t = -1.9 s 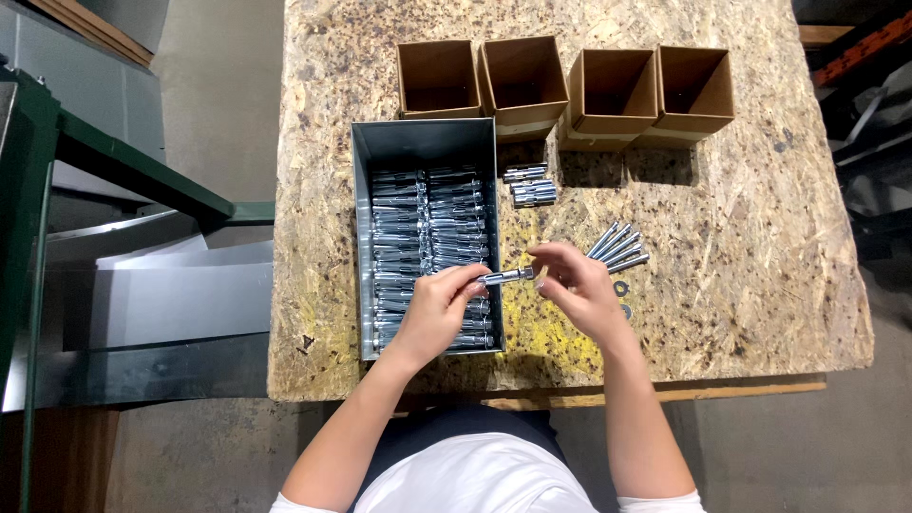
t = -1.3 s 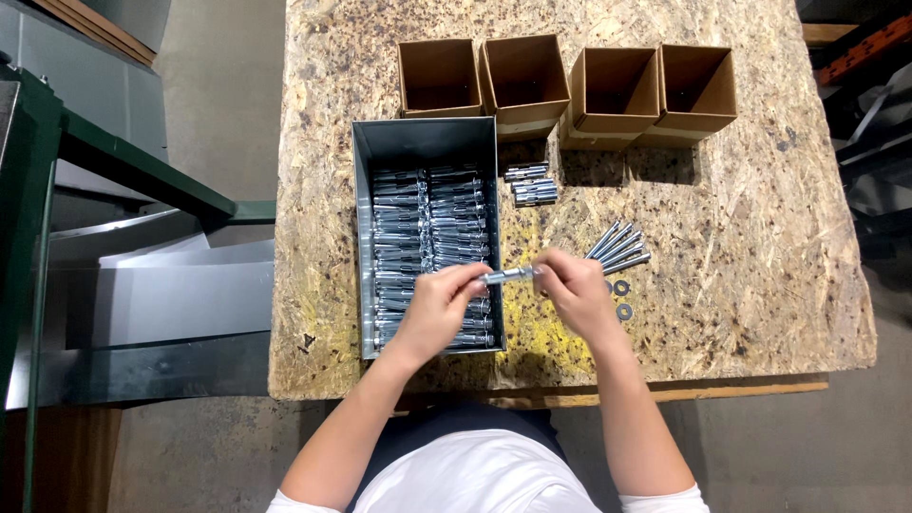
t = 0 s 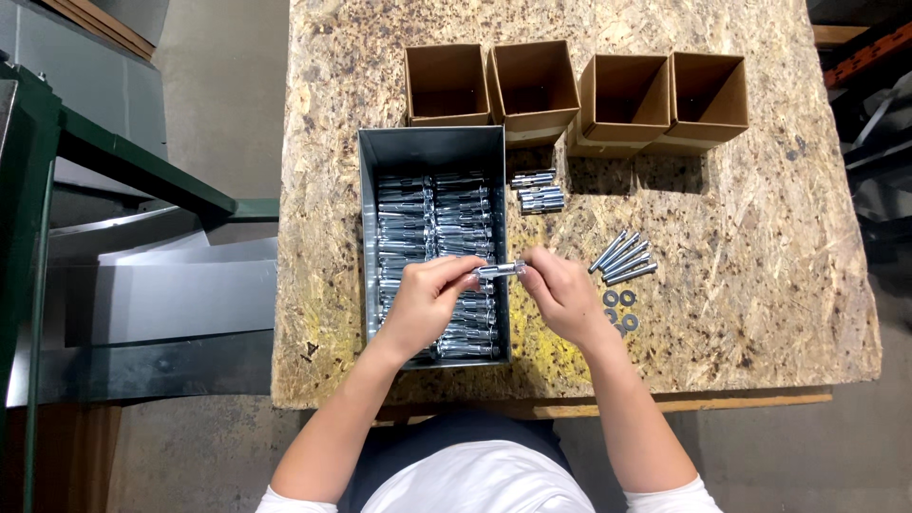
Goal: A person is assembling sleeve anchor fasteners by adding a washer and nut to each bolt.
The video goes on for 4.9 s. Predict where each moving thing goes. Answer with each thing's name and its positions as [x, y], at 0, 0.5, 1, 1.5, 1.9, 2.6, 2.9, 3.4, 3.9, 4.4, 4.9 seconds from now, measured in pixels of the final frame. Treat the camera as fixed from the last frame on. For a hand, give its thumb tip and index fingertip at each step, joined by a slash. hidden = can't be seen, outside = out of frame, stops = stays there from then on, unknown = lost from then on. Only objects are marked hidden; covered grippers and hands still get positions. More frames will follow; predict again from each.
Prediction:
assembled sleeve anchor: [497, 271] [495, 250] hidden hidden hidden hidden hidden hidden hidden hidden hidden
metal anchor sleeve: [543, 209] [543, 209] [543, 209] [543, 209] [543, 209] [551, 265] [554, 290] [533, 270] [498, 243] [499, 239] [512, 238]
steel anchor bolt: [608, 249] [608, 249] [608, 249] [608, 249] [608, 249] [608, 249] [608, 249] [602, 258] [589, 235] [552, 274] [547, 278]
left hand: [474, 277]/[489, 266] [473, 260]/[485, 256] [456, 186]/[458, 187] [446, 179]/[455, 177] [465, 239]/[470, 238] [535, 282]/[543, 258] [549, 289]/[548, 281] [522, 277]/[525, 260] [486, 242]/[474, 223] [490, 236]/[477, 215] [516, 241]/[492, 207]
right hand: [521, 270]/[519, 273] [514, 244]/[517, 262] [568, 236]/[560, 250] [588, 242]/[581, 253] [554, 227]/[553, 208] [554, 274]/[556, 266] [586, 276]/[577, 266] [612, 230]/[624, 232] [619, 251]/[618, 249] [587, 295]/[583, 291] [567, 304]/[569, 293]

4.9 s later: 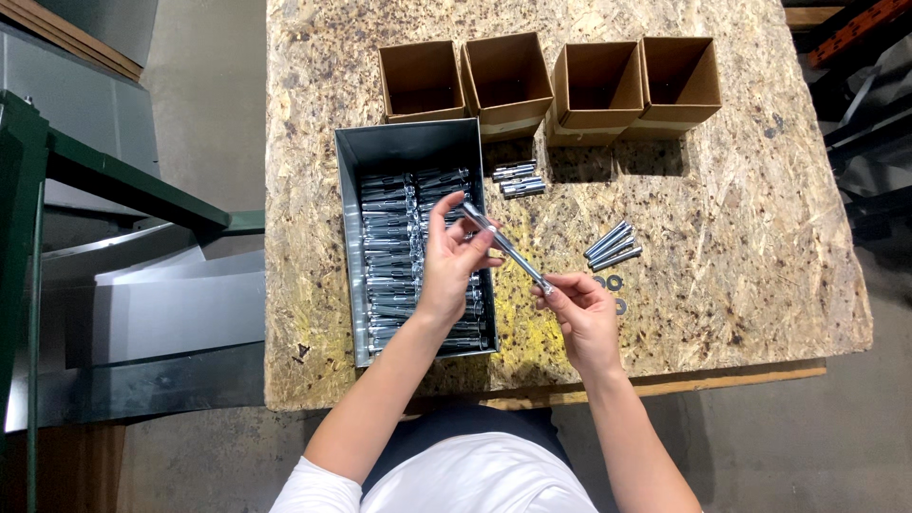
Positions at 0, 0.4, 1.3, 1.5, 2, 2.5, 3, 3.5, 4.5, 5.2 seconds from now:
metal anchor sleeve: [484, 225] [515, 240] [514, 275] [521, 279] [523, 285] [519, 278] [498, 271] [498, 272] [505, 278] [505, 278]
steel anchor bolt: [523, 264] [519, 252] [528, 271] [534, 276] [536, 282] [527, 276] [509, 268] [508, 268] [515, 277] [514, 275]
flat metal washer: [614, 282] [614, 282] [613, 283] [613, 284] [601, 286] [543, 274] [519, 265] [518, 266] [528, 274] [528, 272]
small hex nut: hidden hidden hidden hidden hidden hidden [540, 281] [534, 259] [537, 272] [537, 270]
left hand: [488, 228]/[465, 196] [529, 267]/[533, 248] [503, 286]/[512, 271] [508, 289]/[515, 276] [511, 295]/[517, 280] [502, 288]/[512, 276] [482, 282]/[491, 269] [479, 284]/[487, 270] [486, 289]/[499, 276] [486, 288]/[501, 276]
right hand: [546, 289]/[547, 278] [524, 283]/[549, 272] [578, 283]/[586, 271] [600, 287]/[618, 276] [601, 281]/[606, 275] [550, 288]/[545, 267] [530, 289]/[535, 271] [527, 264]/[534, 248] [540, 279]/[532, 264] [539, 275]/[531, 268]

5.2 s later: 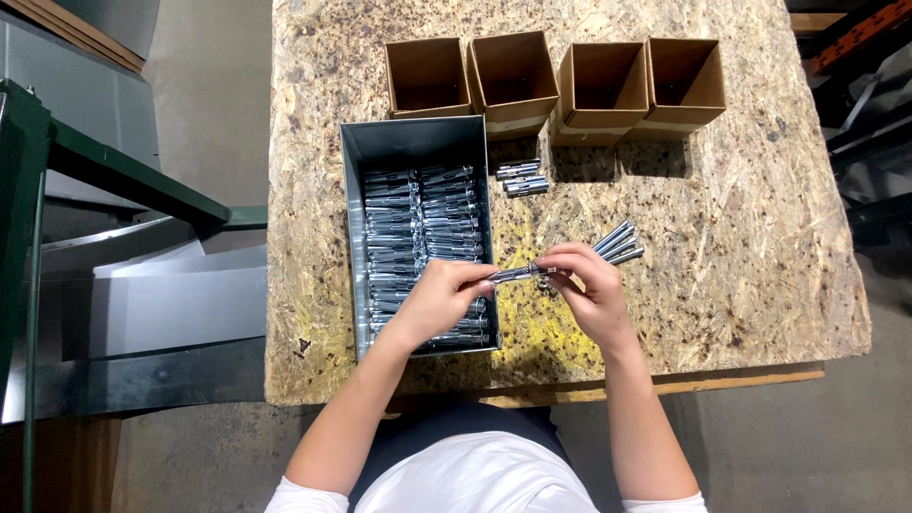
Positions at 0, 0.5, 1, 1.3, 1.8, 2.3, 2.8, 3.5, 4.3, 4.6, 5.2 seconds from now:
metal anchor sleeve: [510, 275] [511, 268] [514, 270] [516, 271] [517, 271] [517, 277] [521, 275] [513, 277] [497, 266] [488, 247] [454, 176]
steel anchor bolt: [520, 272] [521, 266] [524, 267] [526, 268] [527, 270] [527, 276] [531, 274] [522, 277] [505, 266] [494, 245] hidden
left hand: [490, 286]/[506, 273] [489, 279]/[503, 264] [491, 280]/[506, 265] [493, 279]/[506, 266] [494, 279]/[504, 267] [497, 285]/[506, 274] [500, 282]/[510, 271] [494, 283]/[502, 274] [477, 271]/[489, 262] [475, 255]/[479, 244] [442, 195]/[446, 191]
right hand: [544, 273]/[536, 265] [545, 266]/[542, 255] [550, 268]/[545, 258] [547, 266]/[546, 261] [549, 273]/[548, 260] [553, 261]/[556, 287] [560, 259]/[553, 288] [542, 264]/[551, 300] [524, 261]/[531, 287] [507, 241]/[513, 261] [553, 240]/[544, 255]

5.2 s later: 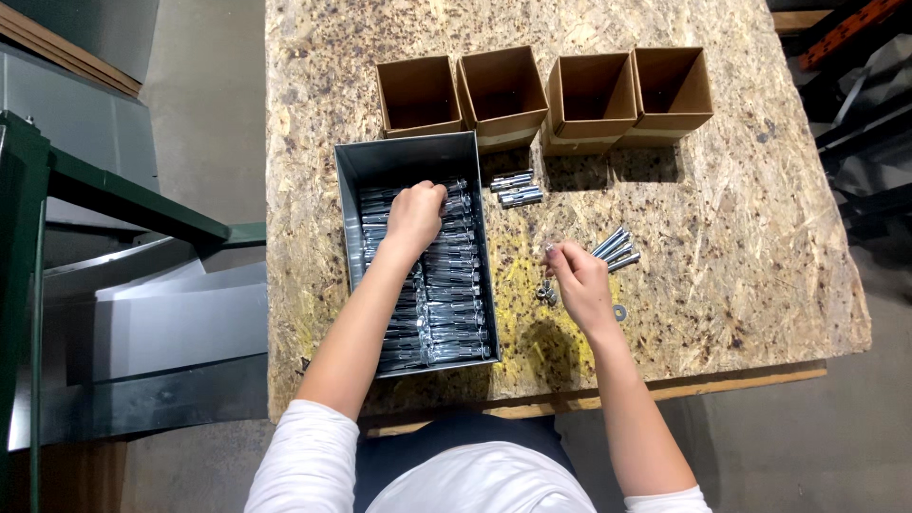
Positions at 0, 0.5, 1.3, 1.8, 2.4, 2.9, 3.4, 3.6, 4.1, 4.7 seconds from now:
metal anchor sleeve: [522, 201] [519, 201] [536, 234] [528, 277] [493, 270] [469, 262] [454, 247] [463, 250] [497, 266] [498, 288]
steel anchor bolt: [607, 244] [607, 244] [607, 244] [607, 244] [599, 251] [589, 243] [523, 267] [521, 270] [506, 282] [505, 280]
left hand: [436, 209]/[440, 204] [442, 199]/[440, 197] [499, 262]/[503, 243] [518, 284]/[520, 269] [482, 274]/[487, 259] [459, 256]/[465, 250] [451, 245]/[441, 234] [461, 246]/[453, 235] [510, 276]/[515, 267] [494, 309]/[502, 289]
right hand: [546, 251]/[539, 265] [528, 222]/[528, 200] [539, 251]/[544, 244] [587, 227]/[591, 225] [617, 217]/[620, 220] [597, 219]/[599, 218] [560, 274]/[557, 266] [557, 279]/[559, 272] [520, 304]/[535, 292] [612, 314]/[621, 302]

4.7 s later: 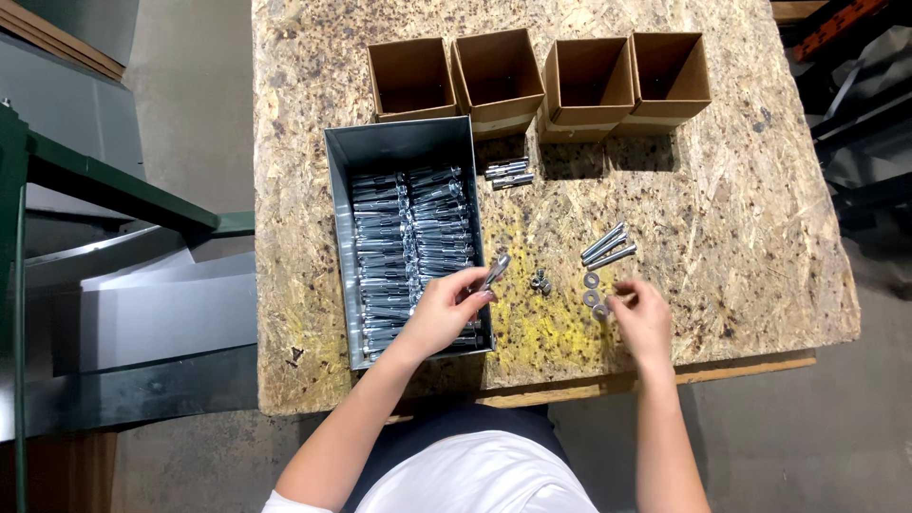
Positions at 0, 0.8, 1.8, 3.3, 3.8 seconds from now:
metal anchor sleeve: [492, 276] [518, 292] [514, 285] [500, 276] [504, 283]
steel anchor bolt: [499, 266] [532, 291] [522, 284] [507, 278] [509, 285]
flat metal washer: [591, 298] [563, 284] [539, 280] [519, 272] [523, 279]
left hand: [488, 297]/[495, 277] [508, 304]/[513, 292] [500, 297]/[507, 287] [484, 289]/[489, 275] [488, 295]/[498, 281]
right hand: [606, 303]/[614, 291] [561, 287]/[565, 278] [543, 291]/[538, 263] [528, 278]/[531, 262] [528, 280]/[525, 261]

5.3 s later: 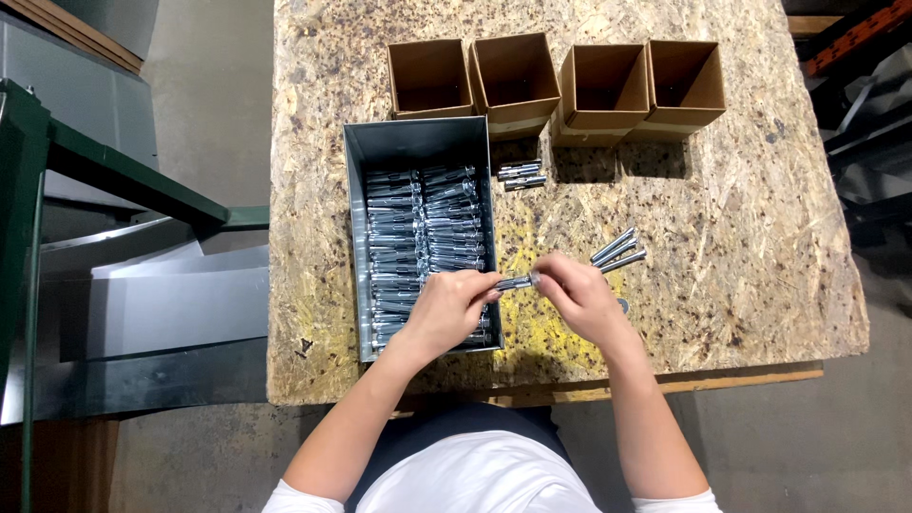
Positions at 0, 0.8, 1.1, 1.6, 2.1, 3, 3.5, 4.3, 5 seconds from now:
metal anchor sleeve: [513, 282] [486, 279] [479, 282] [456, 223] hidden hidden hidden hidden hidden
steel anchor bolt: [522, 281] [495, 278] [487, 281] [464, 223] hidden hidden hidden hidden hidden
flat metal washer: [533, 279] [506, 276] [497, 279] hidden hidden hidden hidden hidden hidden
small hex nut: [539, 278] [510, 276] [503, 278] hidden hidden hidden hidden hidden hidden
metal anchor sleeve: [526, 184] [526, 184] [526, 184] [526, 184] [526, 184] [520, 193] [548, 259] [532, 304] [494, 281]
steel anchor bolt: [613, 245] [613, 245] [613, 245] [613, 245] [613, 245] [613, 245] [613, 245] [611, 249] [594, 216]
left hand: [496, 292]/[503, 282] [471, 287]/[481, 276] [464, 290]/[474, 278] [442, 231]/[447, 230] [443, 216]/[441, 212] [400, 204]/[417, 193] [486, 262]/[502, 254] [530, 307]/[535, 299] [486, 281]/[494, 275]
right hand: [534, 277]/[529, 280] [511, 275]/[522, 291] [499, 277]/[509, 286] [527, 247]/[524, 255] [546, 262]/[544, 275] [534, 205]/[538, 193] [562, 268]/[560, 260] [612, 236]/[633, 229] [622, 217]/[618, 217]

